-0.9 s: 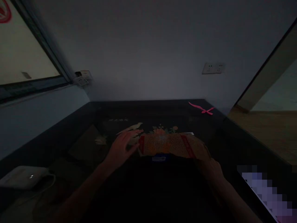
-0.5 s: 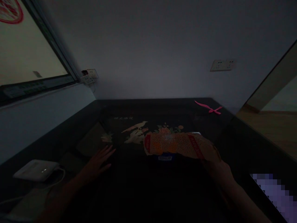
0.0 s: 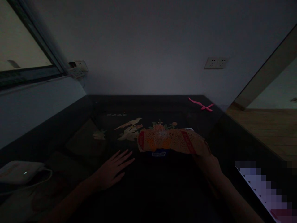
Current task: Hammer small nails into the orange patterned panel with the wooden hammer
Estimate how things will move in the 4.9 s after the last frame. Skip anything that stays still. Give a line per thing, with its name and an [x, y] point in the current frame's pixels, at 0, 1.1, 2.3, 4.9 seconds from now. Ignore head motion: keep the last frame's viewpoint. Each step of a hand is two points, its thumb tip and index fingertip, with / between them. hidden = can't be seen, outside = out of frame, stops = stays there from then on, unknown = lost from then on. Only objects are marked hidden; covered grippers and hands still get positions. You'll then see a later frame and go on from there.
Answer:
wooden-handled hammer: [204, 165] [204, 169] [204, 171] [212, 147]
small metal nail: hidden hidden [146, 171] [153, 131]
left hand: [123, 173]/[135, 160] [160, 191]/[171, 174] [147, 167]/[147, 167] [153, 132]/[153, 131]
right hand: [195, 153]/[197, 147] [193, 151]/[194, 146] [195, 155]/[194, 153] [199, 142]/[192, 136]

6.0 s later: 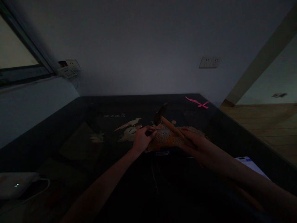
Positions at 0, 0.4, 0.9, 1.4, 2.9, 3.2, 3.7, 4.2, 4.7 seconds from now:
wooden-handled hammer: [191, 144] [189, 145] [188, 148] [190, 148] [202, 158] [207, 160] stops
small metal nail: hidden hidden hidden hidden hidden hidden hidden [150, 175] [146, 130]
left hand: [155, 132]/[155, 131] [155, 132]/[155, 131] [155, 134]/[156, 132] [156, 133]/[155, 129] [156, 134]/[157, 126] [146, 141]/[149, 138] [147, 181]/[147, 180] [145, 171]/[145, 172] [146, 131]/[143, 124]
right hand: [181, 146]/[172, 136] [181, 147]/[173, 141] [181, 152]/[173, 145] [182, 151]/[174, 146] [193, 157]/[189, 147] [199, 160]/[193, 150] [198, 161]/[193, 151] [198, 160]/[194, 151] [197, 159]/[193, 150]

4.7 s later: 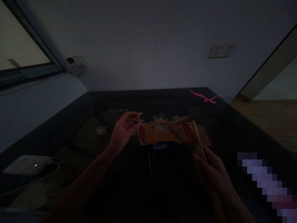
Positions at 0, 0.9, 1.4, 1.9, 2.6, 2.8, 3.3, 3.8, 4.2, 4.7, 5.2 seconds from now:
wooden-handled hammer: [203, 155] [201, 153] [198, 153] [198, 149] [189, 143] [187, 144] [186, 146] [189, 142] [190, 142] [188, 142] [186, 147]
small metal nail: [141, 123] [157, 123] [156, 125] [155, 127] [155, 125] [155, 125] hidden hidden hidden hidden hidden
left hand: [140, 124]/[138, 117] [157, 124]/[158, 123] [156, 126]/[157, 125] [156, 127]/[156, 125] [156, 127]/[156, 123] stops
right hand: [192, 154]/[191, 146] [191, 154]/[190, 145] [188, 152]/[187, 143] [186, 146]/[180, 130] [177, 143]/[170, 136] [177, 144]/[170, 137] [177, 146]/[170, 139] [177, 142]/[171, 136] [177, 141]/[169, 134] [177, 142]/[171, 136] [178, 148]/[172, 143]

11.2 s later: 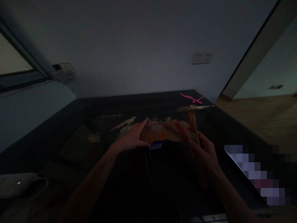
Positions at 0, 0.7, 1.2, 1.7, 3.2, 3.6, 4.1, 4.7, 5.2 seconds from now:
wooden-handled hammer: [196, 140] [195, 142] [194, 143] [191, 145] [181, 139] [181, 140] [183, 138] [183, 137] [180, 136]
left hand: [149, 145]/[148, 119] [160, 178]/[162, 173] [167, 172]/[168, 172] [152, 122]/[152, 121] [153, 128]/[154, 126] stops
right hand: [188, 139]/[189, 130] [187, 143]/[187, 134] [187, 143]/[186, 135] [184, 144]/[183, 136] [174, 140]/[168, 138] [174, 140]/[168, 136] [174, 141]/[167, 137] [172, 139]/[166, 134] [170, 138]/[164, 131]

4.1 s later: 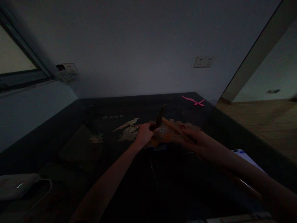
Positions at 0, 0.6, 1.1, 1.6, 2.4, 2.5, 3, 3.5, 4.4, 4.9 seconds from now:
wooden-handled hammer: [190, 139] [190, 139] [188, 137] [188, 139] [192, 147] [193, 148] [199, 149] [200, 149] [196, 150] [194, 149]
left hand: [157, 130]/[158, 128] [158, 129]/[158, 128] [157, 130]/[157, 128] [156, 129]/[156, 129] [156, 130]/[157, 124] [155, 129]/[156, 121] [165, 170]/[167, 166] [168, 168]/[172, 168] [159, 126]/[159, 125] [160, 127]/[160, 126]
right hand: [181, 142]/[174, 138] [180, 141]/[173, 136] [178, 139]/[171, 133] [179, 141]/[172, 138] [183, 147]/[178, 137] [184, 148]/[179, 138] [190, 149]/[187, 140] [191, 149]/[188, 140] [187, 149]/[184, 140] [186, 147]/[183, 139]

